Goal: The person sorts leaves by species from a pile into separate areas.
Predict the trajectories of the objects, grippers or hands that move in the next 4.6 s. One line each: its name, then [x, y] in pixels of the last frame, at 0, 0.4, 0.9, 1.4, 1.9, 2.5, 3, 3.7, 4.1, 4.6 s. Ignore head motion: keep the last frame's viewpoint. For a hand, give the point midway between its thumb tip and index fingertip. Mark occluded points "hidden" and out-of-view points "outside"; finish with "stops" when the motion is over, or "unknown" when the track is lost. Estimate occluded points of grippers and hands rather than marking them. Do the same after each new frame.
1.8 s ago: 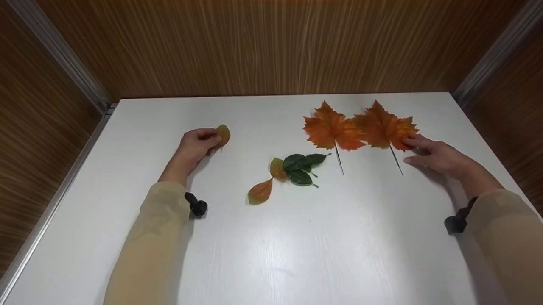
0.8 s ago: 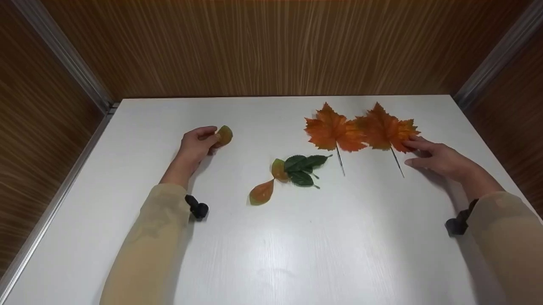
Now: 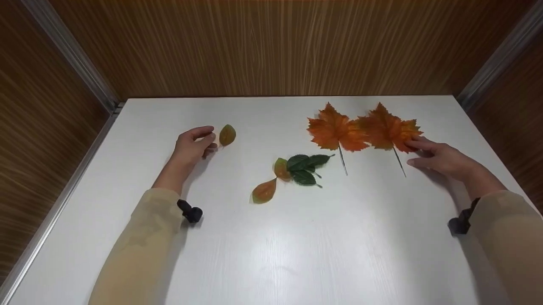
left hand: [219, 131] [217, 135] [232, 146] [249, 161] [258, 172] [261, 184] [262, 192] stops
right hand: [410, 148] [409, 148] [409, 148] [394, 143] [353, 162] [324, 185] [320, 191] stops

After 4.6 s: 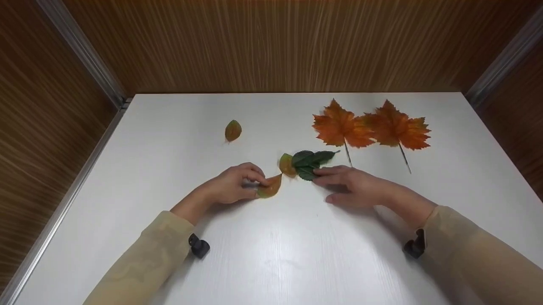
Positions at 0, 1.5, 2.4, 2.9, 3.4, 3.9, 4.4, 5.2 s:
small yellow-orange oval leaf: [269, 186] [270, 188] [269, 179] [260, 170] [238, 146] [215, 125] [202, 119] [206, 129]
left hand: [268, 189] [266, 185] [264, 178] [259, 166] [237, 138] [216, 114] [207, 106] [211, 118]

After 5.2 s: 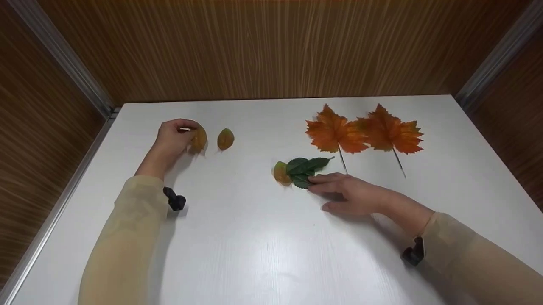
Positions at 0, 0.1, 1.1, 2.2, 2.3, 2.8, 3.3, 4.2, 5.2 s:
left hand: [203, 128] [203, 128] [209, 131] [205, 130] [203, 129] [207, 122] [245, 137] [275, 162] [284, 171]

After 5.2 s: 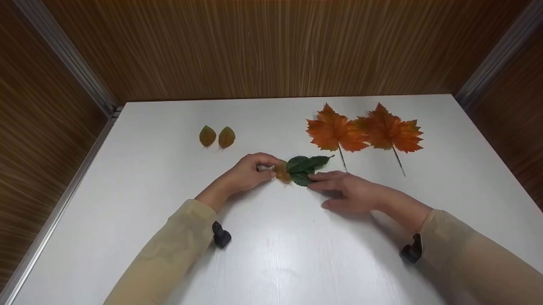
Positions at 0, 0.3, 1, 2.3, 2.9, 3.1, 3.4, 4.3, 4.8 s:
small yellow-orange oval leaf: [283, 171] [283, 171] [282, 171] [282, 171] [264, 154] [242, 140] [219, 127] [186, 124] [186, 135]
left hand: [284, 169] [283, 170] [281, 171] [281, 169] [264, 153] [242, 140] [217, 126] [187, 120] [190, 128]

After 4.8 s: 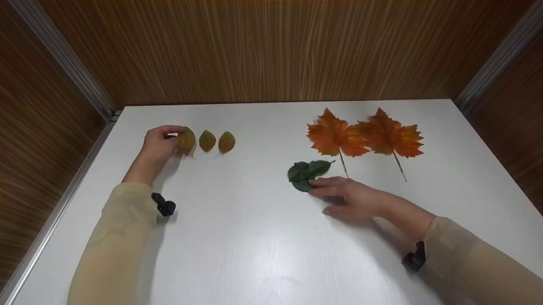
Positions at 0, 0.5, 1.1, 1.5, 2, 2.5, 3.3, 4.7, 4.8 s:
left hand: [189, 132] [191, 137] [191, 138] [191, 138] [191, 137] [190, 137] [188, 137] [239, 139] [246, 142]

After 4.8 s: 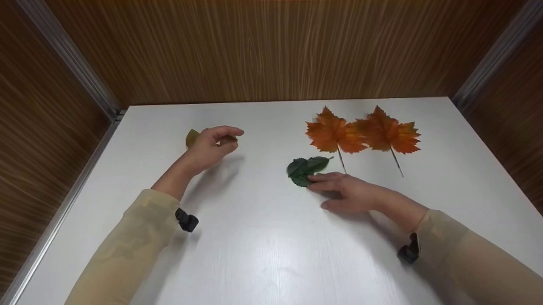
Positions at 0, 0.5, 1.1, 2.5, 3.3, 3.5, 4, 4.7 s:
dark green serrated leaf: [297, 167] [297, 167] [297, 167] [296, 166] [270, 154] [260, 153] [236, 162] [209, 178]
left hand: [246, 138] [273, 152] [294, 159] [298, 161] [275, 147] [265, 149] [241, 161] [214, 176]

